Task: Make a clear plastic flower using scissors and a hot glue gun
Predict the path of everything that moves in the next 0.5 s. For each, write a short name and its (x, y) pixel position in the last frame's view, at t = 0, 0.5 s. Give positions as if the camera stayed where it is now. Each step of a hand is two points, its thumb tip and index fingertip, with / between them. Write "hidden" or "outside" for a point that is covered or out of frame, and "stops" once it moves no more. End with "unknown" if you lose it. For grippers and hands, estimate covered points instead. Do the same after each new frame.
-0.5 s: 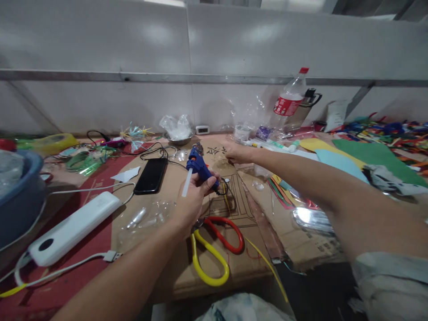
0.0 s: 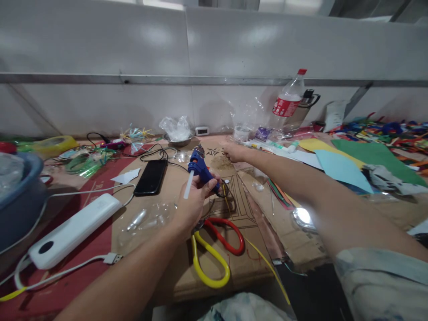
right hand: (226, 160)/(224, 157) (221, 141)/(222, 140)

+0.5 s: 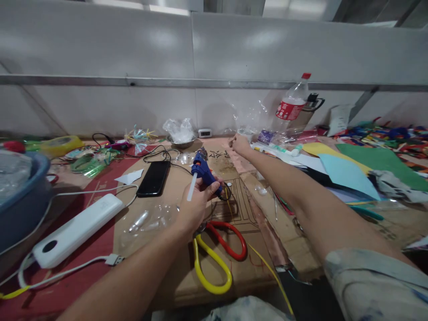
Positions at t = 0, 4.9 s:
right hand: (224, 143)/(225, 143) (225, 161)/(219, 158)

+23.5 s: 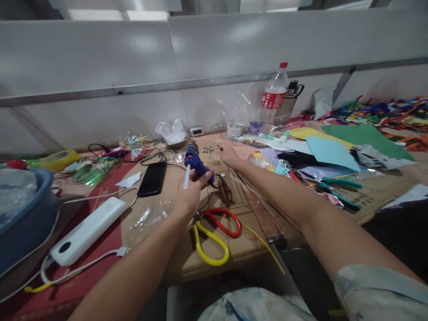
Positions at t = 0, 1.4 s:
blue hot glue gun: (196, 163) (226, 156)

